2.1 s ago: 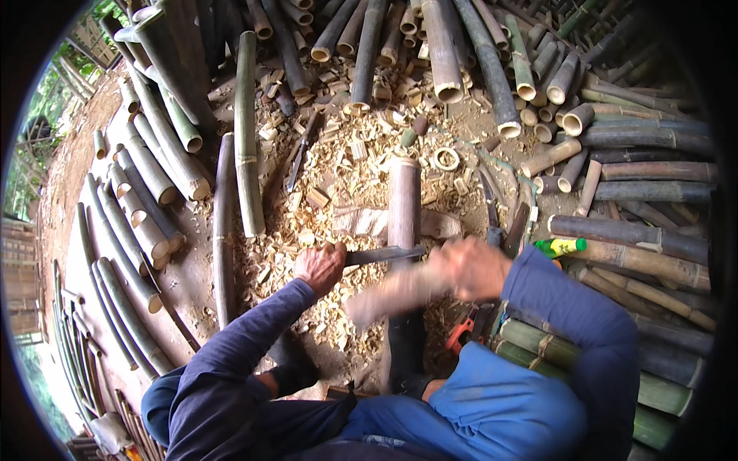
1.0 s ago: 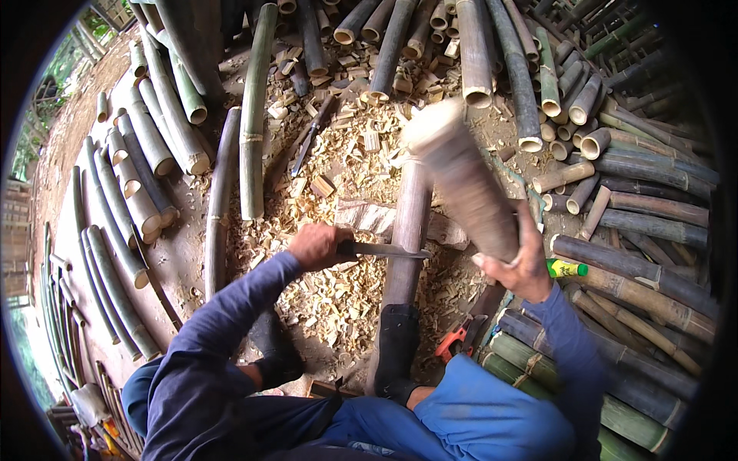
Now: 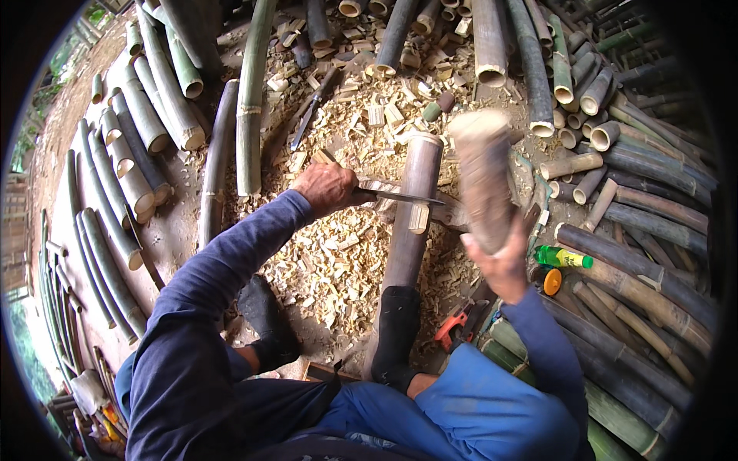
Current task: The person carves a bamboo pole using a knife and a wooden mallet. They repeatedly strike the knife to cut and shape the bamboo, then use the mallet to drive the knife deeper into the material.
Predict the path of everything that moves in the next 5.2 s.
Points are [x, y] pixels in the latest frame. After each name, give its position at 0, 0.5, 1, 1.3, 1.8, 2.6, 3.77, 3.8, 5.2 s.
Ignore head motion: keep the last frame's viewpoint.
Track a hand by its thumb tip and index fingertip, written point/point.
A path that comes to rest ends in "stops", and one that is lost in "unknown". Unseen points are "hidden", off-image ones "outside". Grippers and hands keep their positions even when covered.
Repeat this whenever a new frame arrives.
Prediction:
wooden club mallet: [485, 182] [438, 188] [438, 163] [452, 161] [527, 176] [420, 260] [399, 283] [395, 305] [437, 180]
long straight knife with black wrapped handle: [376, 192] [381, 193] [371, 192] [375, 192] [375, 218] [357, 231] [351, 229] [350, 227] [361, 193]
left hand: [369, 201]/[338, 195] [374, 201]/[340, 192] [368, 202]/[336, 197] [370, 205]/[341, 203] [356, 217]/[341, 209] [334, 226]/[328, 226] [331, 227]/[330, 212] [332, 225]/[331, 211] [355, 199]/[321, 190]
right hand: [467, 240]/[491, 202] [466, 231]/[475, 191] [468, 214]/[481, 174] [447, 226]/[465, 188] [511, 220]/[499, 199] [466, 270]/[450, 239] [461, 260]/[447, 245] [460, 265]/[444, 248] [445, 221]/[467, 182]

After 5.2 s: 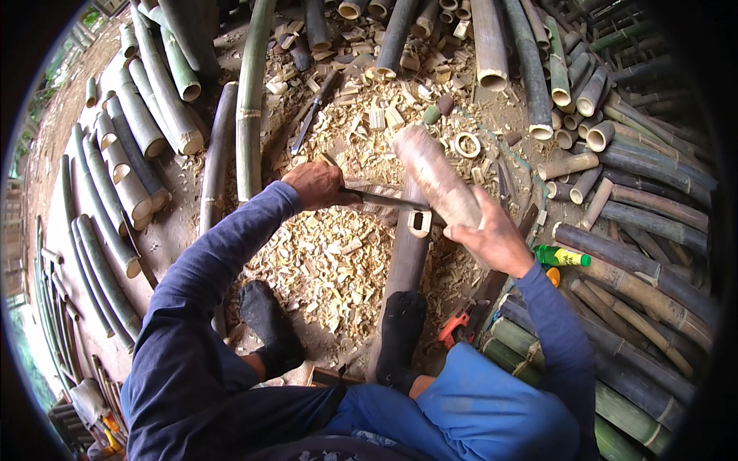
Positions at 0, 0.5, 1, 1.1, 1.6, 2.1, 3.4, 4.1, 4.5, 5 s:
wooden club mallet: [442, 184] [463, 130] [485, 194] [491, 208] [520, 218] [480, 247] [421, 256] [399, 314] [385, 325] [422, 299]
long straight knife with black wrapped handle: [364, 197] [363, 196] [375, 212] [380, 203] [383, 199] [374, 201] [353, 233] [353, 231] [345, 156] [365, 236]
left hand: [358, 203]/[323, 194] [354, 206]/[320, 201] [371, 222]/[342, 220] [377, 212]/[348, 210] [381, 208]/[349, 201] [376, 214]/[340, 210] [326, 229]/[324, 225] [327, 226]/[324, 219] [344, 185]/[337, 190] [341, 229]/[335, 229]
right hand: [450, 225]/[470, 185] [443, 191]/[466, 153] [489, 231]/[485, 204] [490, 239]/[494, 207] [489, 259]/[507, 232] [483, 272]/[485, 250] [461, 261]/[445, 232] [443, 262]/[429, 246] [430, 303]/[420, 287] [474, 287]/[461, 260]

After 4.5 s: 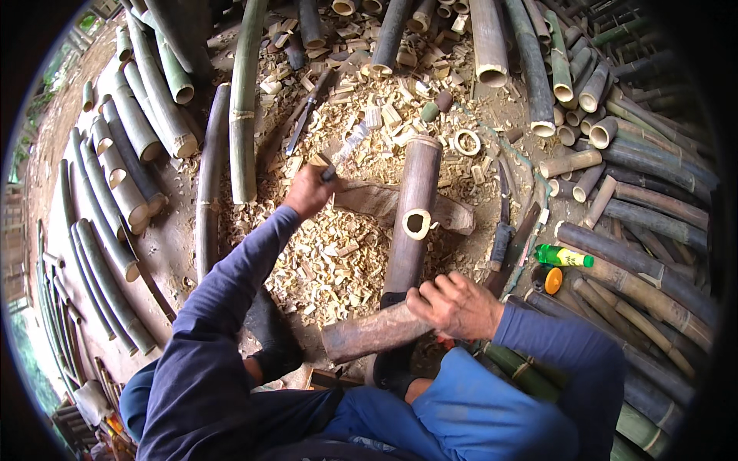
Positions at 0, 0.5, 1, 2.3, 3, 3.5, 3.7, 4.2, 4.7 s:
wooden club mallet: [383, 330] [423, 302] [448, 252] [518, 206] [493, 232] [428, 220] [444, 192] [419, 207] [403, 260]
long straight knife with black wrapped handle: [341, 156] [364, 237] [364, 234] [380, 208] [374, 250] [351, 202] [355, 202] [353, 208] [343, 226]
left hand: [341, 185]/[334, 190] [339, 230]/[333, 230] [338, 233]/[335, 227] [374, 216]/[352, 208] [368, 247]/[343, 234] [352, 210]/[319, 202] [354, 211]/[318, 202] [346, 217]/[324, 210] [326, 227]/[341, 199]
right hand: [429, 307]/[419, 291] [475, 290]/[461, 263] [481, 260]/[468, 236] [506, 250]/[516, 223] [491, 267]/[494, 240] [442, 262]/[465, 226] [441, 248]/[468, 208] [431, 241]/[447, 203] [454, 266]/[436, 230]

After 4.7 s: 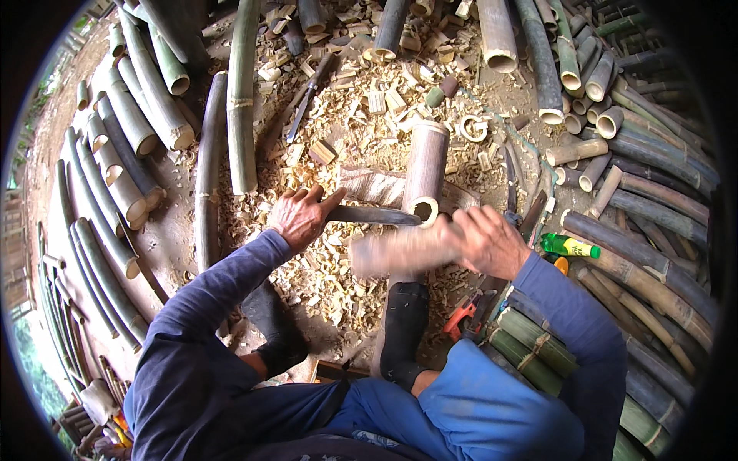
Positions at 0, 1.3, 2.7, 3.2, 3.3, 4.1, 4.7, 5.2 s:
wooden club mallet: [411, 249] [503, 163] stops
long straight knife with black wrapped handle: [348, 214] [298, 185] stops
curved carving knife with thick black grip: hidden [482, 303] [457, 209] [426, 253] [405, 274] [399, 269] [422, 282] [381, 229]
left hand: [331, 215]/[346, 187] [367, 185]/[374, 187] [488, 222]/[467, 159] [430, 290]/[451, 222] [393, 318]/[373, 266] [371, 291]/[367, 274] [429, 318]/[407, 296] [345, 239]/[331, 242]
right hand: [462, 255]/[444, 218] [463, 314]/[477, 310] [470, 211]/[466, 195] [430, 243]/[417, 252] [422, 242]/[405, 257] [416, 240]/[400, 248] [423, 246]/[415, 259] [411, 216]/[392, 217]

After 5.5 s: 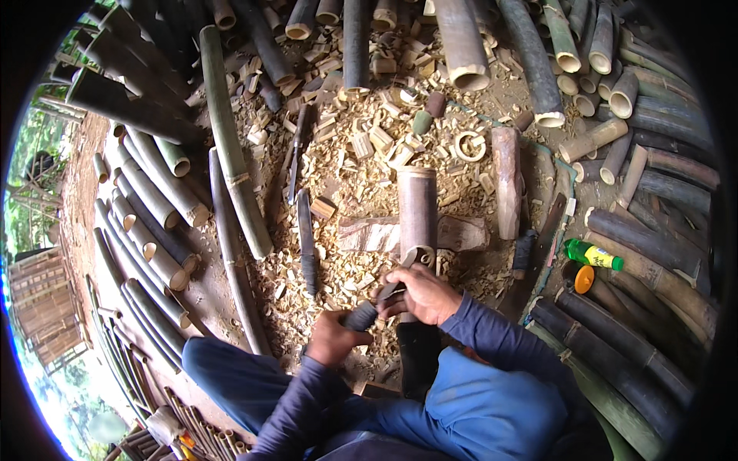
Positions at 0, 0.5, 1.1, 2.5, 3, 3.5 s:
curved carving knife with thick black grip: [376, 303] [378, 304] [373, 294] [368, 272] [415, 314] [414, 318]
left hand: [368, 333]/[356, 319] [363, 326]/[355, 315] [349, 312]/[340, 304] [334, 291]/[332, 277] [388, 337]/[381, 328] [402, 352]/[392, 342]
right hand: [392, 274]/[381, 281] [394, 274]/[384, 282] [390, 271]/[378, 274] [403, 266]/[385, 272] [424, 284]/[412, 293] [422, 286]/[415, 295]

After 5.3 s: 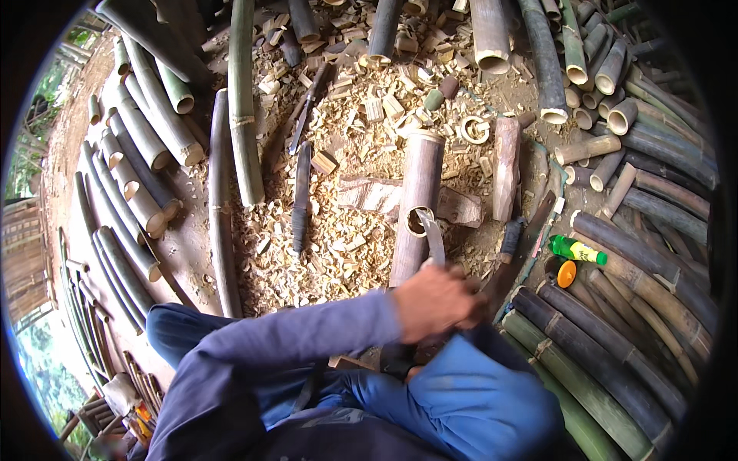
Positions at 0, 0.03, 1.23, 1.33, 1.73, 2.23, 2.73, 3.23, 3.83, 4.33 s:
curved carving knife with thick black grip: [439, 267] [446, 262] [448, 198] [448, 197] [459, 242] [454, 245] [450, 249] [387, 266] [415, 286] [379, 252]
left hand: [438, 315]/[468, 290] [456, 304]/[492, 280] [468, 203]/[447, 138] [470, 202]/[435, 140] [488, 259]/[495, 180] [486, 270]/[494, 209] [472, 282]/[491, 238] [350, 275]/[346, 263] [416, 315]/[401, 300] [341, 269]/[343, 255]
right hand: [422, 283]/[418, 268] [431, 281]/[429, 264] [450, 196]/[448, 179] [453, 192]/[457, 185] [482, 253]/[473, 236] [463, 258]/[455, 241] [450, 257]/[444, 240] [402, 248]/[387, 253] [415, 249]/[412, 264] [402, 243]/[380, 249]

